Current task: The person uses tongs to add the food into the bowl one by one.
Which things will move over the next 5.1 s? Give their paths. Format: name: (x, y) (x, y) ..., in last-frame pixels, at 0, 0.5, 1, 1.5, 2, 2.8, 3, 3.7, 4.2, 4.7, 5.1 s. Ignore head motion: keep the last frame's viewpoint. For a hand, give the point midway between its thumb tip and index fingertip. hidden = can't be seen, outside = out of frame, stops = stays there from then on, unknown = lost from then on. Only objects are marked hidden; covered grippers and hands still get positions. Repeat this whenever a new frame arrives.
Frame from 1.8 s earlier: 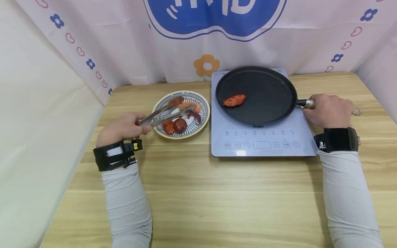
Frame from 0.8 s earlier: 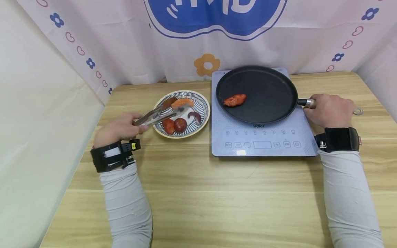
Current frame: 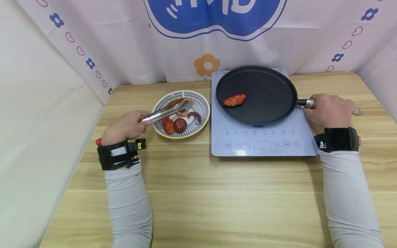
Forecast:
metal tongs with red handle: (152, 118) (151, 117) (151, 116) (151, 115) (152, 112) (154, 108) (155, 107) (158, 105) (161, 101) (168, 97) (176, 91)
orange salmon slice: (184, 105) (184, 105) (184, 104) (184, 102) (187, 99) (190, 95) (191, 93) (195, 90) (198, 84) (202, 79) (210, 71)
left hand: (148, 122) (147, 121) (147, 120) (145, 119) (146, 117) (147, 112) (148, 111) (150, 108) (152, 103) (157, 102) (165, 99)

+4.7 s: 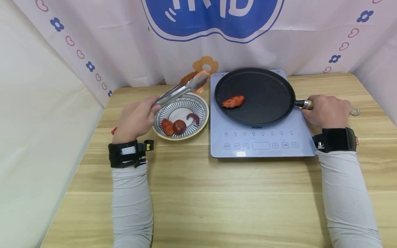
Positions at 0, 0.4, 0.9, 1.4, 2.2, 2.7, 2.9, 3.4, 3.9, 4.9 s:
metal tongs with red handle: (167, 99) (175, 93) (185, 91) (195, 95) (202, 100) (203, 101) (203, 101) (199, 98) (194, 100) (173, 120)
orange salmon slice: (201, 81) (209, 73) (216, 71) (225, 76) (229, 85) (229, 87) stops
left hand: (156, 104) (164, 101) (174, 100) (185, 102) (193, 105) (194, 106) (194, 107) (190, 103) (186, 106) (165, 126)

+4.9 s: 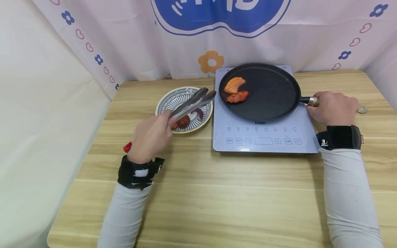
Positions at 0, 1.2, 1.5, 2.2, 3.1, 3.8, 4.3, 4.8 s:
metal tongs with red handle: (177, 114) (173, 131) (175, 130) (177, 123) (168, 111) (164, 111) (162, 111) (161, 108)
purple octopus tentacle: (199, 113) (199, 113) (194, 111) (194, 105) (184, 93) (183, 95) (184, 93) (186, 89)
left hand: (169, 119) (165, 139) (168, 141) (167, 133) (164, 121) (158, 118) (156, 116) (156, 114)

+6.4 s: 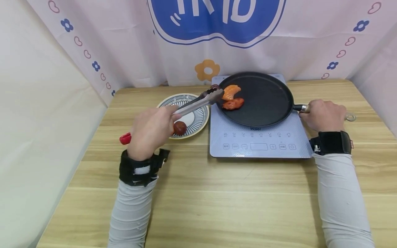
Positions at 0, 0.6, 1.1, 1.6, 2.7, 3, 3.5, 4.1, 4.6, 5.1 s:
metal tongs with red handle: (180, 112) (192, 113) (202, 118) (206, 122) (207, 124) (208, 124) (205, 123) (196, 117) (185, 114) (172, 112)
purple octopus tentacle: (213, 90) (225, 93) (237, 100) (241, 107) (240, 109) (243, 110) (246, 112) stops
left hand: (173, 114) (183, 118) (195, 124) (199, 128) (201, 128) (201, 129) (199, 127) (189, 120) (179, 119) (168, 114)

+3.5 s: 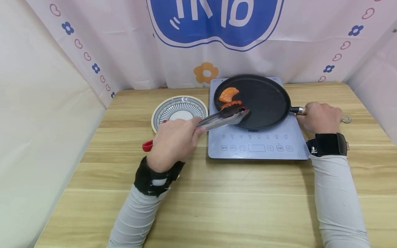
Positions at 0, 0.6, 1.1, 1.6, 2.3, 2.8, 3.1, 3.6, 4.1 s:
metal tongs with red handle: (203, 125) (194, 119) (184, 116) (171, 114) (157, 117) (150, 119) (145, 121) (141, 125) (141, 129)
left hand: (198, 128) (188, 122) (178, 121) (167, 115) (154, 120) (148, 122) (145, 123) (142, 128) (140, 130)

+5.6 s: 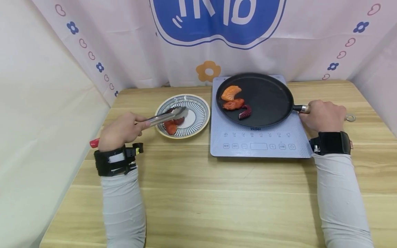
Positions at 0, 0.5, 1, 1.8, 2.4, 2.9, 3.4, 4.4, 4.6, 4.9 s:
metal tongs with red handle: (148, 123) (148, 114) (151, 114) (148, 118) (152, 116) (152, 116) (153, 114) (158, 109) (161, 108) (165, 106)
round brown mushroom: (177, 117) (173, 105) (176, 102) (175, 105) (179, 103) (180, 102) (181, 100) (191, 92) (195, 90) (200, 88)
left hand: (147, 123) (144, 115) (148, 115) (144, 118) (146, 120) (146, 119) (148, 116) (153, 111) (156, 110) (159, 108)

